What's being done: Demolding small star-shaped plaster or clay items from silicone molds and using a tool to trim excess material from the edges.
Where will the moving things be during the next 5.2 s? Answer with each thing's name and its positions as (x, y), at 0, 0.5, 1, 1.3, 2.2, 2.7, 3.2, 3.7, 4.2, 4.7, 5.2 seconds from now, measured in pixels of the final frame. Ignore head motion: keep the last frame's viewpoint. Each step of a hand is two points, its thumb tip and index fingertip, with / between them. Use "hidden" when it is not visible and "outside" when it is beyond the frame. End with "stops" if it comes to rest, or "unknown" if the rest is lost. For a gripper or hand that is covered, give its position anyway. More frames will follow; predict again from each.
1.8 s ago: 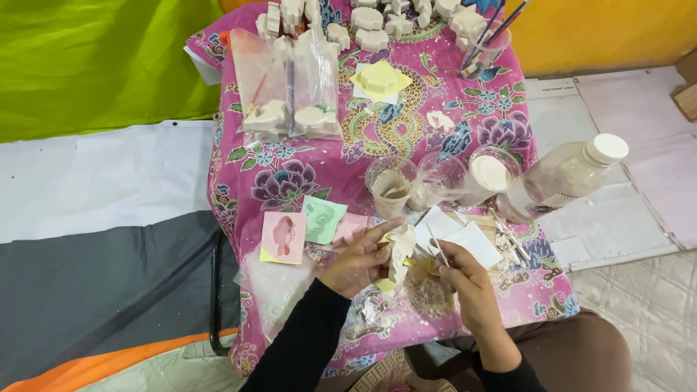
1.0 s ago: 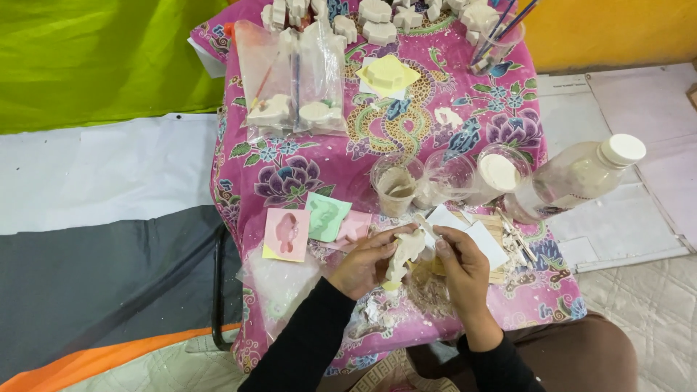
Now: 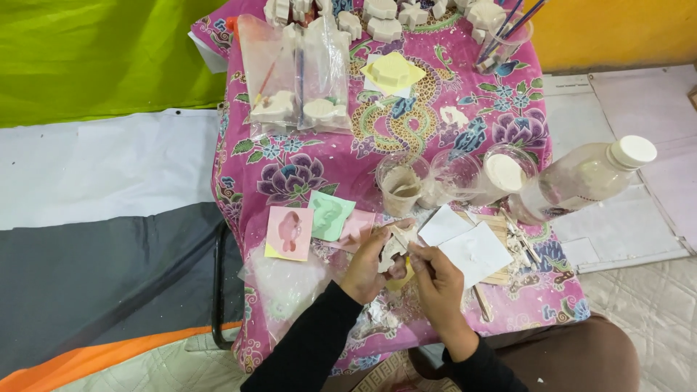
white plaster figurine: (396, 244) (396, 247) (395, 242) (396, 242) (387, 234) (387, 238) (382, 236) (387, 237) (391, 237) (394, 237) (383, 234)
thin wooden trimming stick: (401, 242) (404, 239) (391, 255) (395, 248) (392, 245) (398, 230) (381, 242) (400, 222) (403, 226) (405, 234) (381, 247)
left hand: (390, 229)/(414, 221) (388, 228)/(412, 224) (383, 222)/(409, 214) (382, 223)/(406, 216) (370, 221)/(393, 218) (373, 221)/(395, 207) (368, 220)/(390, 206) (370, 222)/(393, 214) (377, 230)/(392, 216) (386, 240)/(400, 213) (368, 221)/(393, 205)
right hand: (418, 256)/(415, 246) (417, 255)/(414, 245) (404, 267)/(401, 260) (409, 263)/(406, 257) (406, 261)/(403, 253) (410, 248)/(407, 242) (398, 255)/(394, 245) (411, 243)/(408, 235) (418, 245)/(416, 234) (418, 255)/(416, 243) (398, 258)/(396, 254)

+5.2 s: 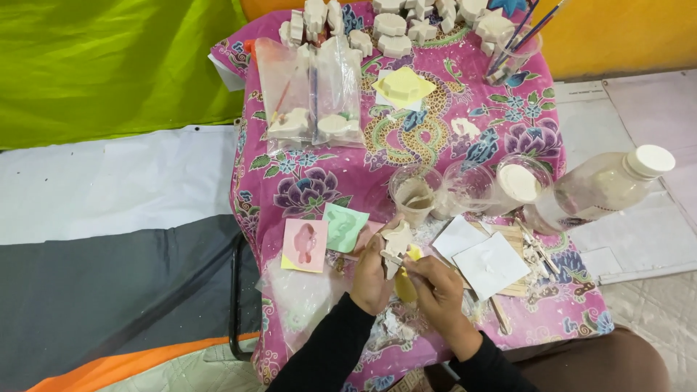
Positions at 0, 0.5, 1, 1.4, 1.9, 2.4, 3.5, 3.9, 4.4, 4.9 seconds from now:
white plaster figurine: (395, 245) (396, 244) (391, 245) (386, 243) (395, 247) (403, 253) (402, 254) (409, 253) (408, 260) (407, 260)
thin wooden trimming stick: (393, 258) (398, 255) (397, 245) (405, 249) (402, 253) (413, 241) (411, 241) (425, 226) (428, 240) (417, 241)
left hand: (380, 233)/(404, 216) (385, 238)/(403, 222) (373, 230)/(398, 218) (373, 229)/(384, 235) (384, 232)/(398, 246) (388, 238)/(404, 240) (388, 244)/(404, 231) (392, 241)/(412, 230) stops
right hand: (411, 269)/(408, 265) (412, 271)/(408, 263) (413, 260)/(409, 258) (418, 263)/(417, 255) (424, 263)/(421, 254) (430, 252)/(430, 245) (428, 256)/(429, 247) (438, 245)/(437, 235) (436, 247)/(430, 242) (428, 258)/(425, 253)

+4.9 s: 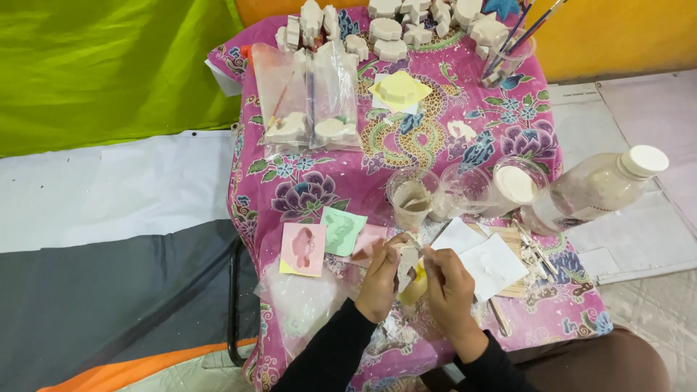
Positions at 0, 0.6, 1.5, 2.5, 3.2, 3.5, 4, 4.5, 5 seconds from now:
white plaster figurine: (406, 262) (405, 258) (408, 247) (409, 248) (402, 259) (402, 261) (403, 260) (396, 253) (394, 251)
thin wooden trimming stick: (416, 243) (419, 241) (427, 237) (419, 252) (410, 253) (400, 248) (405, 252) (395, 271) (397, 267)
left hand: (391, 243)/(414, 230) (390, 242)/(410, 227) (401, 253)/(409, 226) (408, 255)/(411, 224) (390, 236)/(410, 238) (399, 249)/(411, 239) (401, 245)/(413, 236) (386, 237)/(408, 237) (378, 234)/(403, 232)
right hand: (427, 260)/(424, 255) (429, 261)/(427, 252) (437, 254)/(435, 243) (435, 269)/(433, 256) (428, 261)/(424, 257) (420, 253)/(414, 254) (421, 261)/(418, 256) (413, 278)/(410, 271) (412, 277)/(409, 269)

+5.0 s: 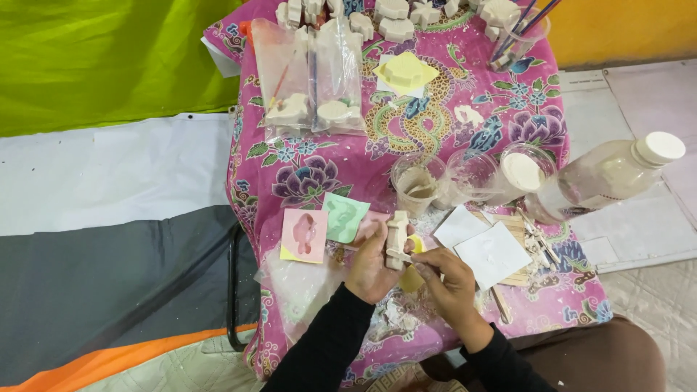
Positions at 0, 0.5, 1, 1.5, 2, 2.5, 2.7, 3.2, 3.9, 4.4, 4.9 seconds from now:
white plaster figurine: (396, 240) (391, 239) (380, 236) (376, 238) (370, 237) (379, 241) (381, 241) (383, 243) (379, 240) (385, 244) (389, 247)
thin wooden trimming stick: (400, 256) (392, 261) (389, 263) (385, 255) (370, 268) (385, 256) (385, 264) (394, 239) (380, 257) (403, 227) (398, 222)
left hand: (381, 222)/(407, 220) (373, 215)/(403, 226) (361, 213)/(385, 215) (357, 213)/(392, 218) (355, 216)/(384, 218) (364, 214)/(397, 220) (366, 215)/(396, 219) (353, 223)/(395, 218) (350, 221)/(392, 216) (358, 221)/(396, 219) (367, 217)/(397, 232)
right hand: (415, 266)/(412, 258) (409, 270)/(407, 261) (406, 273)/(402, 263) (400, 269)/(396, 259) (391, 276)/(386, 268) (402, 269)/(399, 259) (405, 270)/(403, 264) (408, 251)/(404, 245) (398, 266)/(395, 257) (419, 240)/(414, 234) (418, 231)/(409, 225)

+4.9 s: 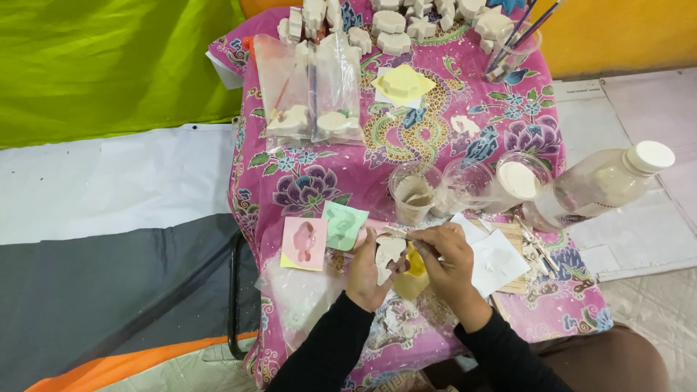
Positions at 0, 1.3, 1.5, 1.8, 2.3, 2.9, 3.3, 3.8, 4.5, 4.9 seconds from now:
white plaster figurine: (388, 256) (379, 250) (378, 250) (381, 250) (377, 248) (380, 252) (386, 253) (394, 248) (400, 252) (401, 250)
thin wooden trimming stick: (396, 231) (387, 244) (381, 252) (387, 242) (380, 251) (384, 246) (388, 245) (402, 229) (411, 236) (408, 247)
left hand: (366, 227)/(396, 241) (361, 220)/(392, 224) (358, 225)/(391, 224) (356, 226)/(392, 222) (355, 222)/(389, 226) (360, 227)/(394, 230) (362, 229)/(392, 226) (361, 237)/(389, 237) (396, 260)/(400, 235) (397, 260)/(404, 232)
right hand: (416, 240)/(407, 235) (401, 255)/(397, 250) (397, 261)/(394, 254) (402, 253)/(398, 248) (397, 256)/(393, 251) (403, 255)/(398, 251) (407, 253)/(402, 247) (417, 242)/(411, 236) (425, 250)/(424, 242) (423, 260)/(421, 249)

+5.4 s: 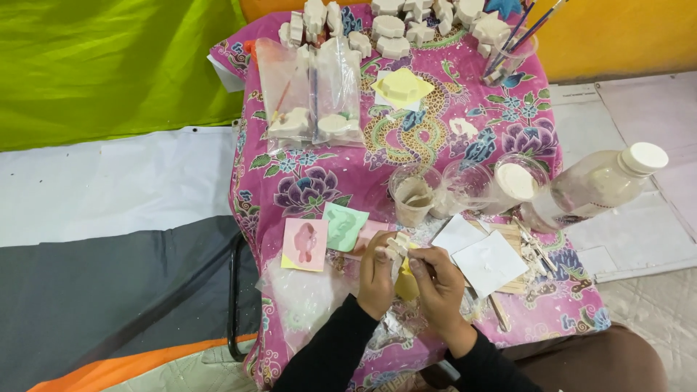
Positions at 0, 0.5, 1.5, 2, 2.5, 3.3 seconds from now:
white plaster figurine: (397, 253) (393, 255) (384, 249) (379, 247) (384, 249) (387, 253)
thin wooden trimming stick: (399, 247) (387, 257) (385, 254) (381, 266) (387, 242) (395, 228)
left hand: (380, 249)/(400, 234) (366, 236)/(399, 230) (355, 231)/(393, 229) (351, 229)/(390, 227) (357, 228)/(391, 225) (356, 232)/(383, 234)
right hand: (414, 261)/(411, 252) (404, 264)/(401, 261) (398, 265)/(397, 258) (398, 275)/(395, 265) (404, 252)/(400, 245) (412, 242)/(405, 238)

